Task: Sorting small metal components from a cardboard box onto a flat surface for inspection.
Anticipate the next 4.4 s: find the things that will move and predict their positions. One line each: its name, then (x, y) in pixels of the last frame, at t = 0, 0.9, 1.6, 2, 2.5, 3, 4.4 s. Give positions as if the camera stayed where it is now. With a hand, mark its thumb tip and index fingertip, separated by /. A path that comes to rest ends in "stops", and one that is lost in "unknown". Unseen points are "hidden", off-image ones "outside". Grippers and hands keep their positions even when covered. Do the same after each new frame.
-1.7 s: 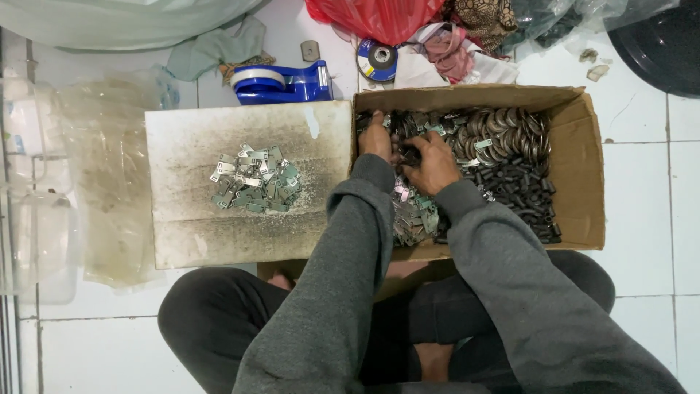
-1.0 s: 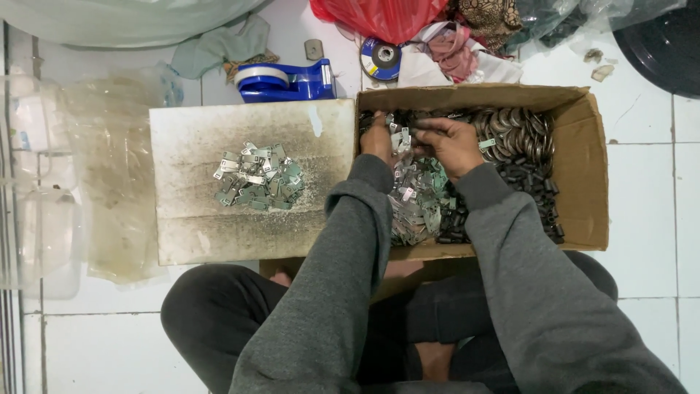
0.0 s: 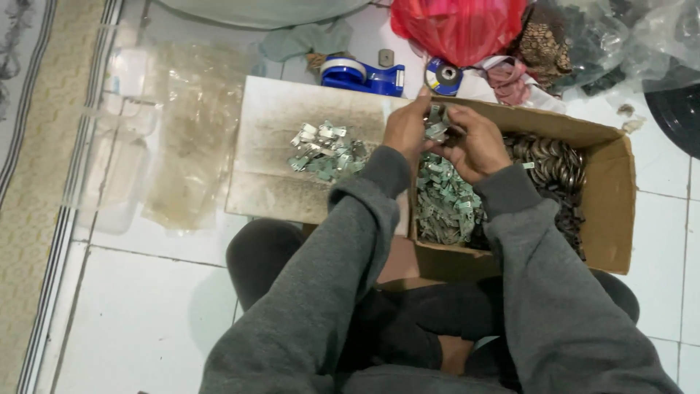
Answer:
handful of small metal tabs: (436, 124) (333, 147) hidden hidden hidden hidden hidden
left hand: (435, 84)/(436, 104) (325, 105)/(325, 121) (454, 135)/(443, 124) (447, 173)/(449, 137) (439, 152)/(443, 139) (439, 151)/(440, 145) (456, 144)/(461, 138)
right hand: (450, 109)/(442, 105) (349, 146)/(341, 130) (469, 127)/(469, 114) (458, 184)/(464, 141) (456, 180)/(455, 150) (453, 184)/(458, 149) (467, 149)/(470, 145)

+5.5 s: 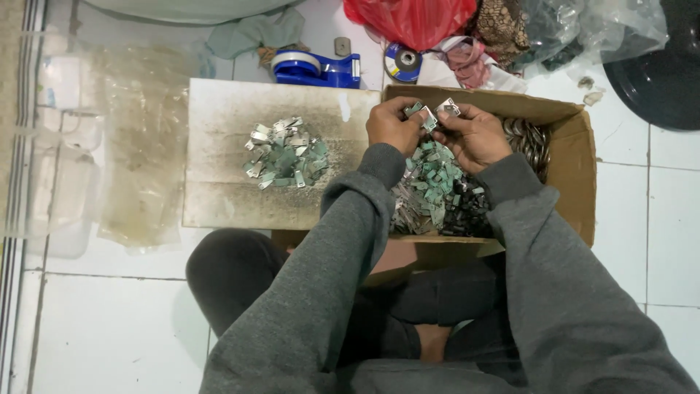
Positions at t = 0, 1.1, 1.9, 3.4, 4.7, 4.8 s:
handful of small metal tabs: (430, 115) (295, 130) hidden hidden hidden hidden
left hand: (423, 112)/(419, 103) (281, 132)/(286, 121) (328, 129)/(331, 116) (406, 153)/(409, 140) (425, 130)/(420, 127) (425, 128)/(419, 127)
right hand: (440, 113)/(444, 110) (304, 140)/(303, 128) (356, 118)/(352, 107) (423, 161)/(424, 138) (440, 130)/(448, 113) (440, 130)/(450, 113)

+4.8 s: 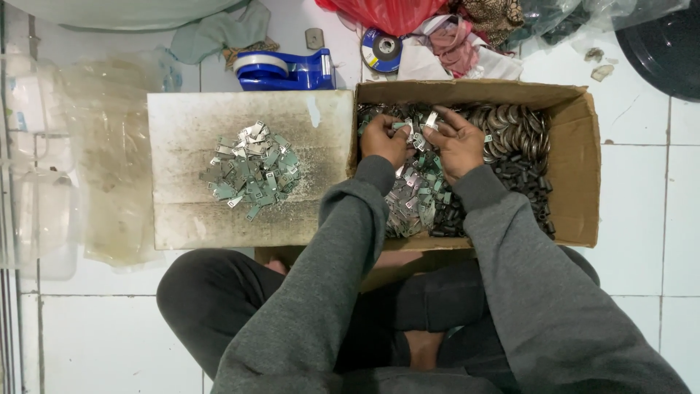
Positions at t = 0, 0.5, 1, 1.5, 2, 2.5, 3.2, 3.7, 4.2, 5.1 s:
handful of small metal tabs: (416, 130) (417, 128) (400, 111) (305, 120) (252, 146) hidden hidden hidden hidden hidden
pile of small metal tabs: (253, 170) (253, 170) (253, 170) (253, 170) (253, 170) (253, 170) (244, 179) (253, 156) (247, 169) (240, 164)
left hand: (406, 126)/(401, 124) (410, 125)/(400, 119) (387, 109)/(384, 102) (293, 117)/(293, 108) (237, 144)/(236, 135) (239, 179)/(222, 137) (251, 226)/(216, 128) (264, 173)/(255, 123) (254, 194)/(244, 126) (259, 189)/(224, 120)
right hand: (424, 126)/(435, 106) (420, 123)/(437, 103) (407, 103)/(425, 79) (307, 116)/(322, 80) (258, 148)/(252, 119) (269, 149)/(250, 127) (256, 222)/(241, 134) (251, 170)/(243, 144) (243, 186)/(239, 140) (247, 198)/(233, 135)

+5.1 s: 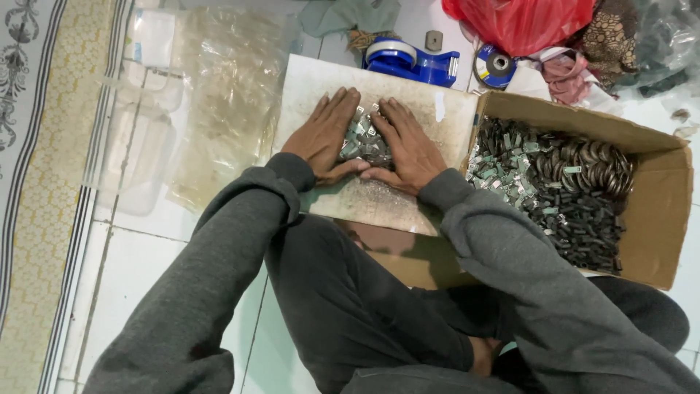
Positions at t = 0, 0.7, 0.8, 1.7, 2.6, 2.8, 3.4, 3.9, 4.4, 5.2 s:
handful of small metal tabs: hidden hidden hidden hidden hidden hidden hidden (502, 159) (506, 157) (524, 131)
pile of small metal tabs: (366, 140) (390, 145) (382, 144) stops
left hand: (371, 168)/(359, 95) (400, 156)/(396, 95) (425, 150)/(423, 90) (483, 158)/(481, 137) (487, 156)/(493, 143) (481, 162)/(488, 146) (482, 169)/(489, 147) (481, 170)/(489, 150) (491, 165)/(499, 154) (521, 125)/(526, 121)
right hand: (359, 174)/(368, 112) (389, 165)/(397, 116) (410, 158)/(424, 109) (496, 184)/(502, 136) (500, 168)/(500, 152) (500, 168)/(500, 154) (502, 175)/(502, 150) (502, 173)/(501, 154) (507, 161)/(512, 153) (526, 136)/(538, 123)

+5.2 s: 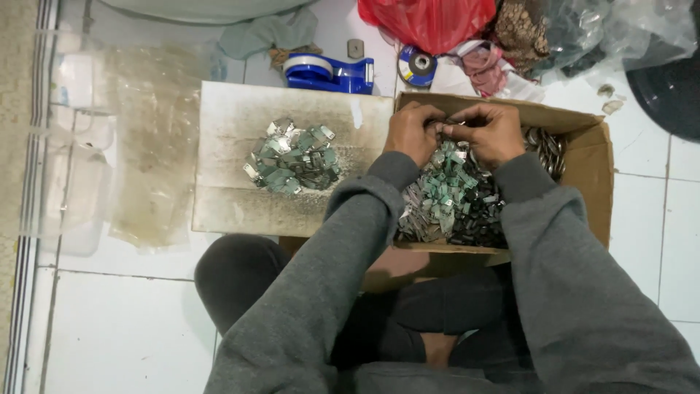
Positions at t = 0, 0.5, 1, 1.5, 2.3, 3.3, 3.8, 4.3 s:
handful of small metal tabs: (442, 127) (349, 131) (324, 135) hidden hidden hidden hidden hidden
left hand: (439, 121)/(443, 116) (344, 125)/(349, 118) (318, 135)/(323, 123) (314, 136)/(310, 129) (419, 165)/(422, 136) (416, 157)/(422, 141) (418, 171)/(423, 125) (417, 148)/(420, 133)
right hand: (442, 131)/(452, 118) (354, 134)/(357, 118) (331, 146)/(333, 131) (346, 134)/(337, 120) (439, 181)/(443, 142) (452, 169)/(447, 166) (433, 172)/(439, 127) (437, 156)/(432, 146)

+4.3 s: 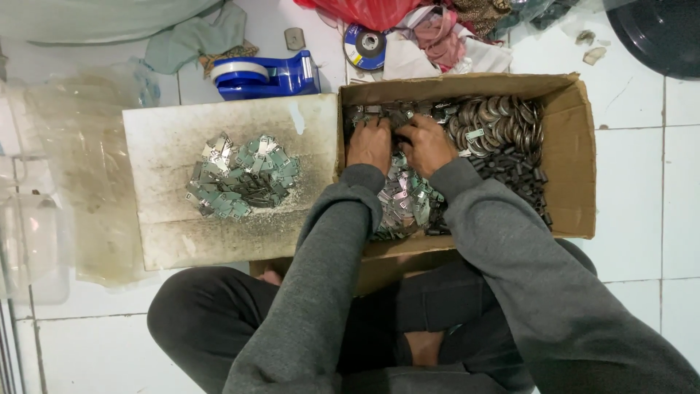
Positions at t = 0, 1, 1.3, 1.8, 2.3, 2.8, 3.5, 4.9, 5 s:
handful of small metal tabs: hidden hidden (408, 137) (403, 134) (406, 122) (312, 132) (241, 159) hidden hidden
left hand: (383, 138)/(384, 122) (395, 151)/(393, 131) (394, 147)/(398, 132) (401, 132)/(394, 117) (404, 115)/(396, 97) (307, 126)/(296, 104) (233, 160)/(227, 142) (383, 160)/(383, 132) (384, 160)/(382, 130)
right hand: (404, 144)/(398, 134) (422, 133)/(423, 128) (419, 137)/(418, 130) (414, 133)/(410, 123) (418, 115)/(413, 102) (319, 130)/(314, 114) (251, 162)/(240, 147) (414, 151)/(409, 123) (407, 161)/(405, 124)

